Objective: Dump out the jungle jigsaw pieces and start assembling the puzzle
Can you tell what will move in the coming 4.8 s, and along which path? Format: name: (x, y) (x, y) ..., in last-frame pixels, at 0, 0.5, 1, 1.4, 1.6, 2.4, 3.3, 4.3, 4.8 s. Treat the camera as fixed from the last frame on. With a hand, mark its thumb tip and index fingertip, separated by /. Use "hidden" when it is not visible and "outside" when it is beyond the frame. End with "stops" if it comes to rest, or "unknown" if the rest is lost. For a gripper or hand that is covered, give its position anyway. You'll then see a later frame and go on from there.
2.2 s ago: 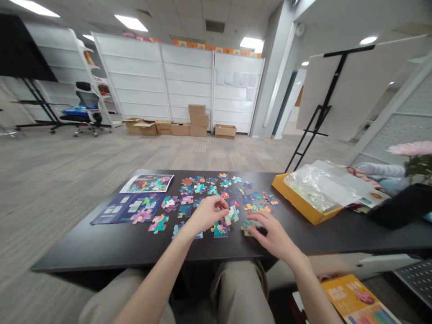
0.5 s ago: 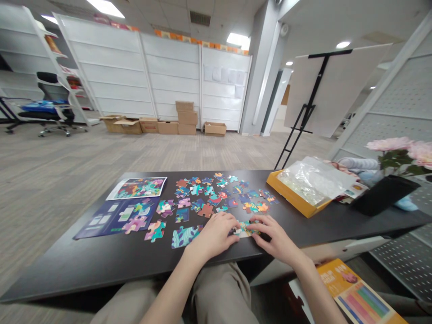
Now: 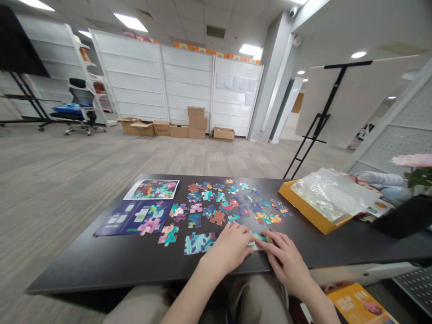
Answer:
white rabbit jigsaw piece: (178, 212) (178, 212) (178, 212) (178, 212) (178, 212) (178, 212) (183, 211) (216, 217) (243, 239)
left hand: (253, 251)/(253, 245) (260, 251)/(257, 241) (245, 254)/(243, 237) (243, 252)/(241, 239) (242, 251)/(240, 240) (241, 251)/(240, 239) (184, 209)/(187, 200) (215, 211)/(208, 208) (243, 233)/(245, 234)
right hand: (269, 251)/(255, 240) (268, 248)/(264, 245) (252, 185)/(251, 186) (250, 187)/(247, 185) (248, 188)/(243, 187) (242, 190)/(240, 189) (242, 193)/(241, 191) (251, 191)/(246, 189) (265, 248)/(261, 239)

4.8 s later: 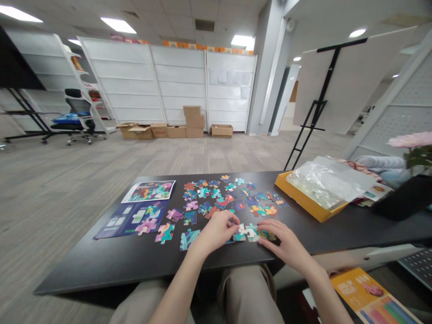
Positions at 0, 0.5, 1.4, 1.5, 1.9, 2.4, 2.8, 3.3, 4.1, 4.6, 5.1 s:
white rabbit jigsaw piece: (239, 232) (250, 234) (242, 235) (243, 235) (243, 235) (243, 235) (242, 234) (242, 234) (244, 233) (245, 233) (249, 232)
left hand: (238, 227)/(240, 227) (243, 235)/(242, 231) (225, 247)/(227, 238) (225, 248)/(228, 239) (225, 247)/(230, 238) (227, 248)/(229, 237) (227, 244)/(230, 229) (230, 243)/(236, 237) (237, 244)/(238, 237) (237, 244)/(239, 237) (242, 241)/(241, 238)
right hand: (260, 240)/(256, 231) (262, 240)/(257, 233) (253, 241)/(245, 235) (253, 241)/(244, 235) (253, 242)/(244, 235) (253, 242)/(247, 235) (254, 241)/(247, 237) (254, 241)/(246, 236) (255, 242)/(248, 233) (254, 241)/(246, 236) (256, 237)/(251, 236)

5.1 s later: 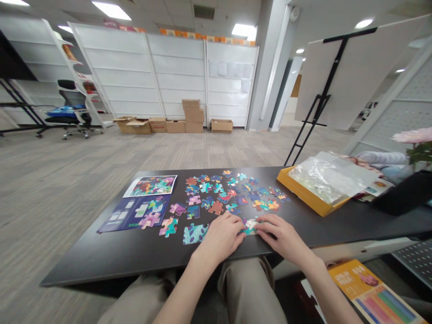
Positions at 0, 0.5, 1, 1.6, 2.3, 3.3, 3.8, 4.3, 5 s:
yellow leaf jigsaw piece: (261, 205) (261, 205) (263, 204) (226, 225) (222, 231) (225, 229) (226, 229) (217, 231) (219, 230)
blue foliage jigsaw section: (195, 234) (195, 234) (200, 235) (199, 237) (203, 237) (209, 234) (209, 236) (200, 235) (200, 234)
left hand: (245, 235)/(244, 231) (236, 228)/(237, 219) (211, 238)/(212, 229) (217, 240)/(219, 217) (221, 240)/(223, 229) (221, 237)/(224, 229) (223, 239)/(225, 228) (207, 241)/(208, 231) (205, 240)/(206, 230)
right hand: (259, 231)/(254, 229) (261, 206)/(259, 202) (262, 205)/(261, 199) (225, 220)/(229, 216) (235, 223)/(235, 225) (235, 227)/(232, 228) (235, 226)/(232, 226) (222, 237)/(217, 233) (230, 234)/(224, 229)

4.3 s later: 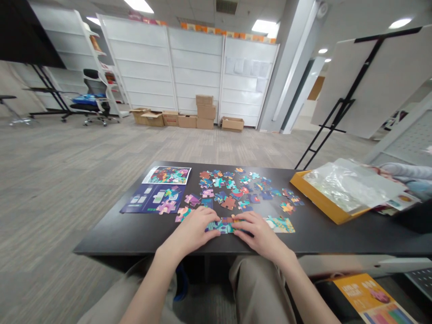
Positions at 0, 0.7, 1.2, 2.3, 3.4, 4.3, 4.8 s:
reddish brown jigsaw piece: (229, 203) (229, 203) (229, 203) (229, 203) (226, 198) (179, 193) (189, 189)
left hand: (220, 233)/(221, 224) (219, 232)/(220, 223) (208, 231)/(211, 223) (220, 207)/(224, 205) (223, 200)/(227, 196) (179, 193)/(181, 193) (188, 191)/(189, 191)
right hand: (235, 231)/(229, 227) (244, 229)/(238, 224) (287, 232)/(282, 227) (239, 189)/(239, 192) (249, 190)/(249, 192) (260, 181)/(260, 184) (272, 178)/(270, 179)

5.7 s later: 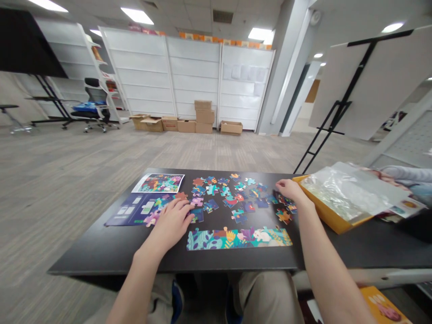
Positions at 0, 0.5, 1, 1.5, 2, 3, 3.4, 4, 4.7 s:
left hand: (192, 214)/(194, 208) (197, 215)/(200, 210) (206, 215)/(208, 210) (210, 213)/(212, 209) (223, 212)/(225, 208) (240, 221)/(242, 220) (239, 222)/(239, 219) (233, 222)/(234, 217) (233, 221)/(234, 216)
right hand: (278, 185)/(276, 186) (281, 195)/(282, 193) (282, 202)/(283, 196) (265, 185)/(265, 182) (277, 185)/(271, 182) (272, 186)/(271, 186) (266, 199)/(265, 197) (263, 208)/(260, 199) (260, 206)/(262, 199)

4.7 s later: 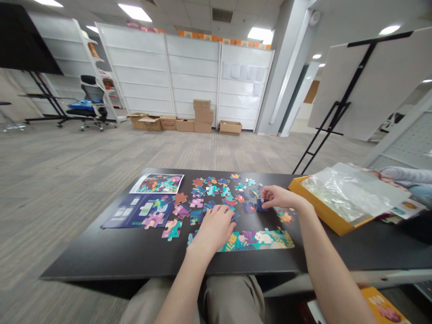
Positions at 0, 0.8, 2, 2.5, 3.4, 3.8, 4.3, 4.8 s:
dark navy jigsaw piece: (261, 204) (238, 205) (232, 211) (230, 219) (122, 215) (131, 220) (120, 218) (120, 218)
left hand: (234, 222)/(235, 218) (232, 203)/(233, 200) (230, 221)/(236, 204) (229, 227)/(233, 215) (125, 215)/(125, 210) (133, 217)/(137, 212) (171, 209)/(174, 205) (192, 209)/(195, 200)
right hand: (261, 208)/(262, 200) (241, 196)/(240, 202) (236, 206)/(237, 207) (233, 214)/(232, 212) (236, 204)/(236, 204) (237, 201)/(237, 201) (240, 194)/(241, 195) (248, 184)/(248, 185)

